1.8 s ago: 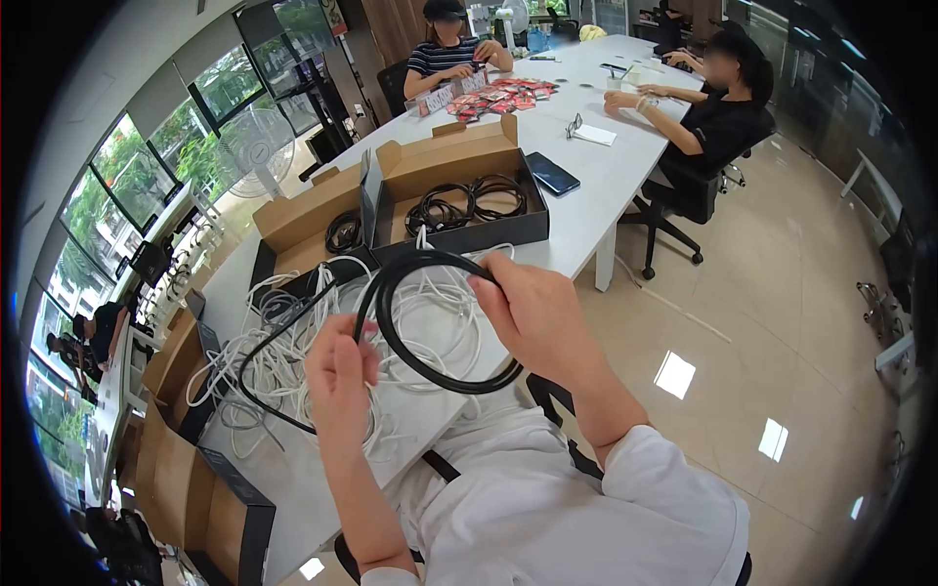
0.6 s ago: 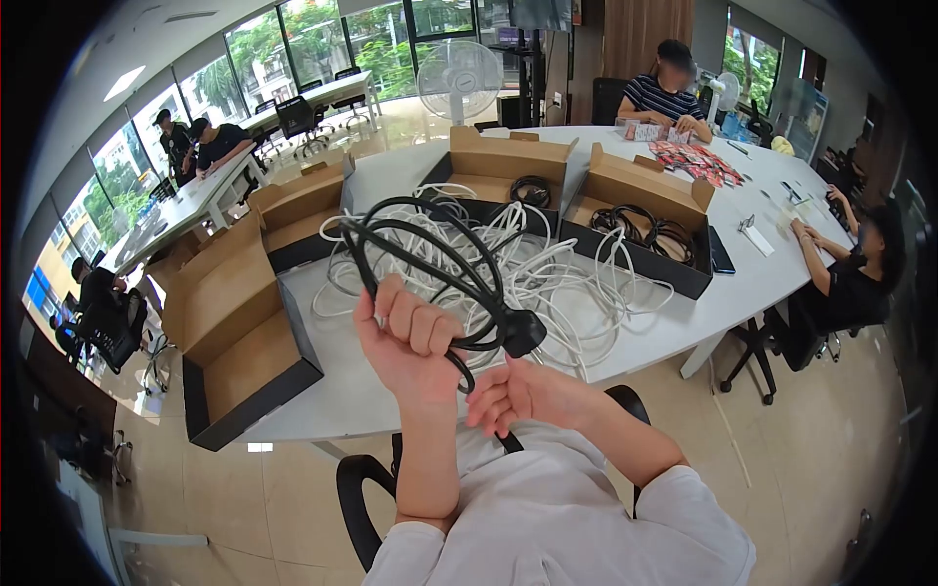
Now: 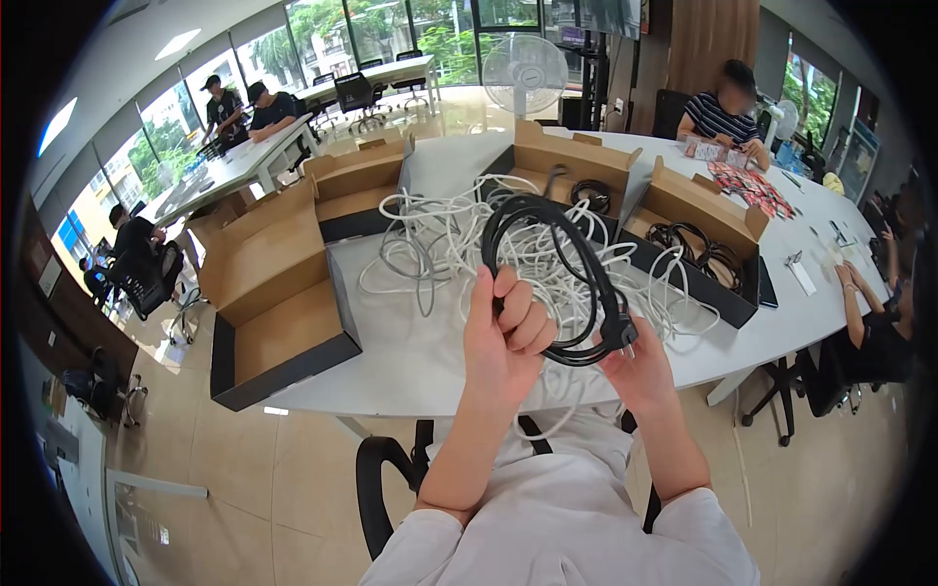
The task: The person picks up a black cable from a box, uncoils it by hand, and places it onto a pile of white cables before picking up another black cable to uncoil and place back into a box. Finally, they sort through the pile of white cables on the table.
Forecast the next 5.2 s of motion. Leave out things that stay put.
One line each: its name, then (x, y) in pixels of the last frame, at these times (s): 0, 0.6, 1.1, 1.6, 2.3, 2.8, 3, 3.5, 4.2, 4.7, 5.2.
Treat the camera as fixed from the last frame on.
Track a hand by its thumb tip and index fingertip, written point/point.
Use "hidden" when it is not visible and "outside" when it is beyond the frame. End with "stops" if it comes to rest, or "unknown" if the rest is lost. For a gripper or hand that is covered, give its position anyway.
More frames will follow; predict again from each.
black power cable: (554, 281) (614, 327) (629, 335) (646, 355) (645, 355) (654, 363) (656, 365) (585, 223) (420, 234) (540, 280) (559, 283)
left hand: (480, 267)/(500, 296) (574, 293)/(578, 325) (607, 313)/(600, 349) (638, 336)/(601, 376) (628, 345)/(630, 322) (624, 344)/(631, 320) (634, 344)/(645, 330) (559, 169)/(565, 197) (355, 164)/(380, 223) (520, 246)/(504, 277) (538, 250)/(531, 254)
right hand: (630, 314)/(618, 314) (667, 303)/(640, 293) (680, 301)/(648, 312) (701, 319)/(682, 330) (663, 334)/(655, 329) (664, 368)/(663, 344) (672, 371)/(673, 346) (660, 260)/(638, 242) (630, 210)/(610, 210) (599, 281)/(631, 213) (588, 304)/(579, 283)

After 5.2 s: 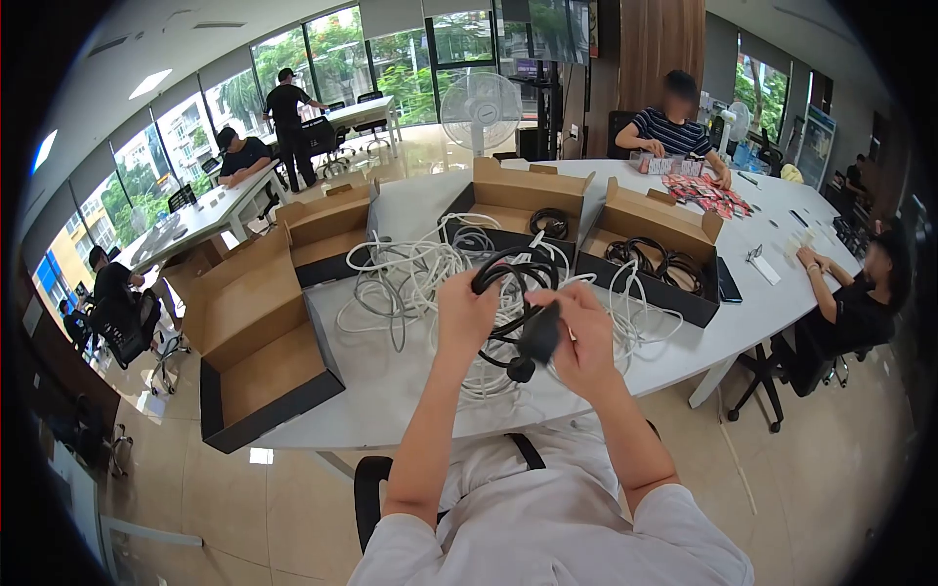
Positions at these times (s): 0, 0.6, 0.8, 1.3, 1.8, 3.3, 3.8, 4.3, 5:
black power cable: (517, 305) (521, 305) (524, 314) (543, 320) (556, 322) (481, 305) (483, 307) (479, 309) (506, 322)
left hand: (497, 278)/(492, 282) (507, 277)/(503, 291) (512, 298)/(514, 300) (526, 302)/(512, 332) (549, 317)/(540, 353) (421, 297)/(441, 339) (423, 295)/(442, 337) (419, 295)/(439, 335) (461, 306)/(472, 350)
right hand: (543, 318)/(532, 300) (517, 370)/(563, 284) (541, 337)/(565, 286) (549, 312)/(542, 309) (552, 308)/(541, 294) (548, 376)/(544, 315) (570, 354)/(545, 304) (565, 380)/(547, 301) (559, 339)/(542, 293)

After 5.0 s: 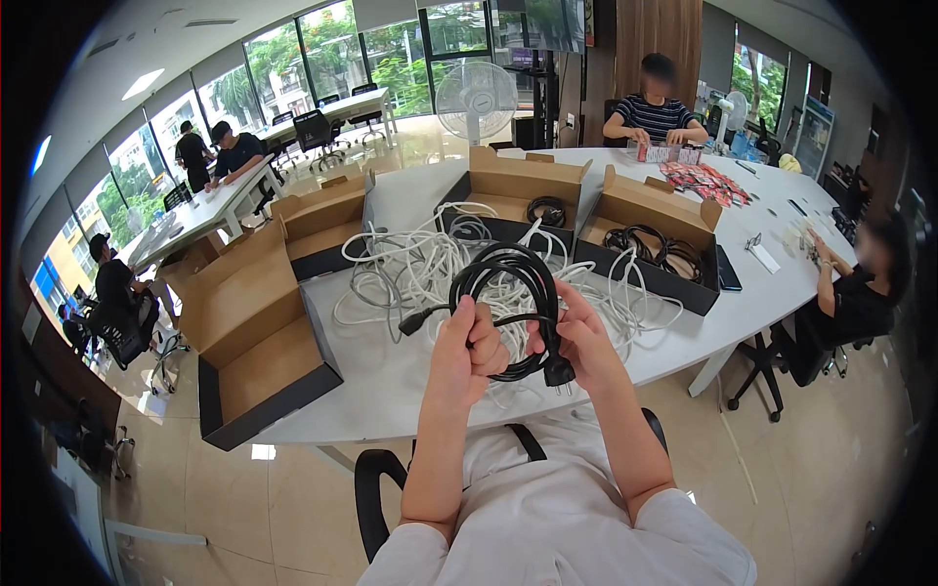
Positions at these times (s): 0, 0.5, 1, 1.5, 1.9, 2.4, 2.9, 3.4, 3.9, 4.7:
black power cable: (504, 311) (522, 307) (515, 315) (512, 316) (524, 323) (548, 327) (574, 325) (561, 328) (559, 343) (561, 356)
left hand: (457, 294)/(470, 340) (497, 302)/(502, 339) (486, 308)/(483, 350) (474, 300)/(481, 332) (494, 309)/(501, 343) (545, 338)/(542, 325) (579, 358)/(562, 308) (541, 333)/(554, 354) (514, 324)/(529, 352) (536, 325)/(548, 344)
right hand: (558, 327)/(540, 280) (550, 299)/(546, 285) (554, 310)/(538, 284) (547, 310)/(539, 270) (540, 317)/(549, 301) (547, 307)/(565, 276) (560, 291)/(571, 269) (573, 316)/(569, 280) (654, 316)/(568, 276) (577, 347)/(577, 318)

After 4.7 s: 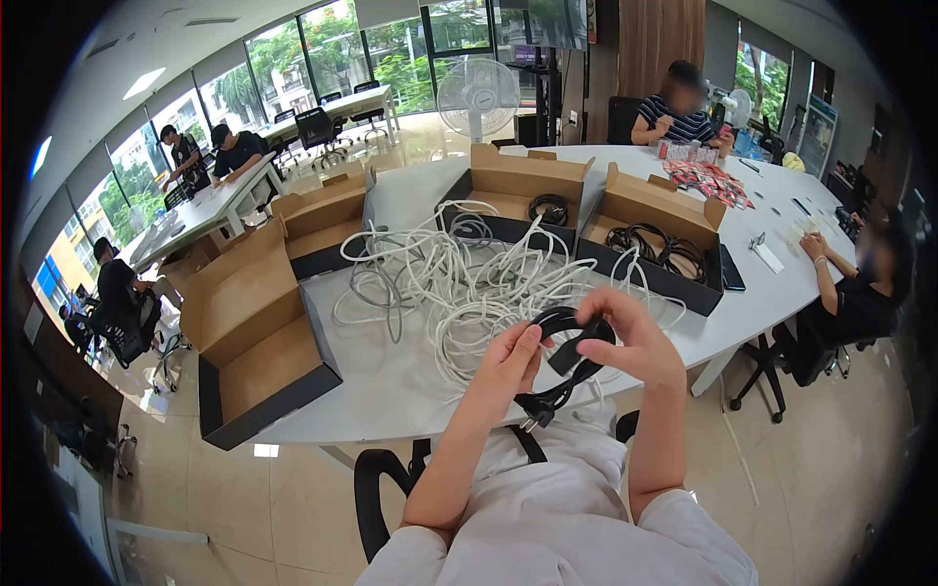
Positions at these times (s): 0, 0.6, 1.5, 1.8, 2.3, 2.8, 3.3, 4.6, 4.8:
black power cable: (561, 359) (552, 349) (515, 327) (523, 313) (477, 175) (503, 187) (495, 197) stops
left hand: (536, 327)/(548, 346) (542, 337)/(521, 303) (492, 323)/(500, 296) (513, 282)/(521, 275) (489, 141)/(488, 138) (514, 187)/(523, 179) (516, 218)/(513, 182) (458, 268)/(462, 257) (456, 268)/(460, 257)
right hand: (578, 350)/(578, 321) (553, 321)/(566, 298) (581, 353)/(558, 330) (576, 325)/(563, 312) (580, 280)/(571, 262) (574, 278)/(565, 272) (570, 283)/(563, 276) (605, 250)/(598, 245) (586, 235)/(581, 230)

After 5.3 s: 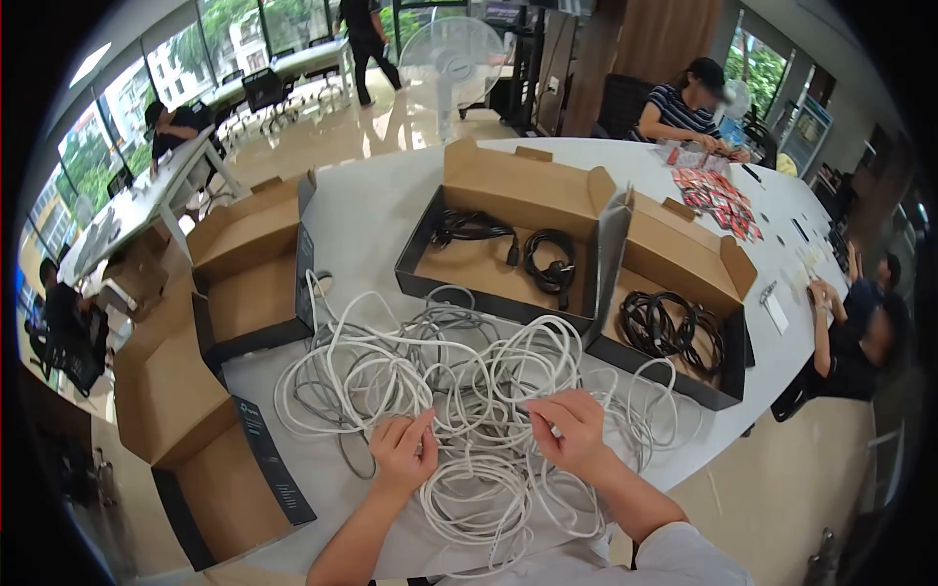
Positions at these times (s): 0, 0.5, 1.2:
tangle of white cables: (466, 407) (447, 407) (448, 411)
left hand: (422, 430)/(430, 413) (433, 441)/(438, 431) (434, 443)/(444, 431)
right hand: (537, 414)/(533, 404) (522, 407)/(518, 386) (539, 415)/(531, 402)

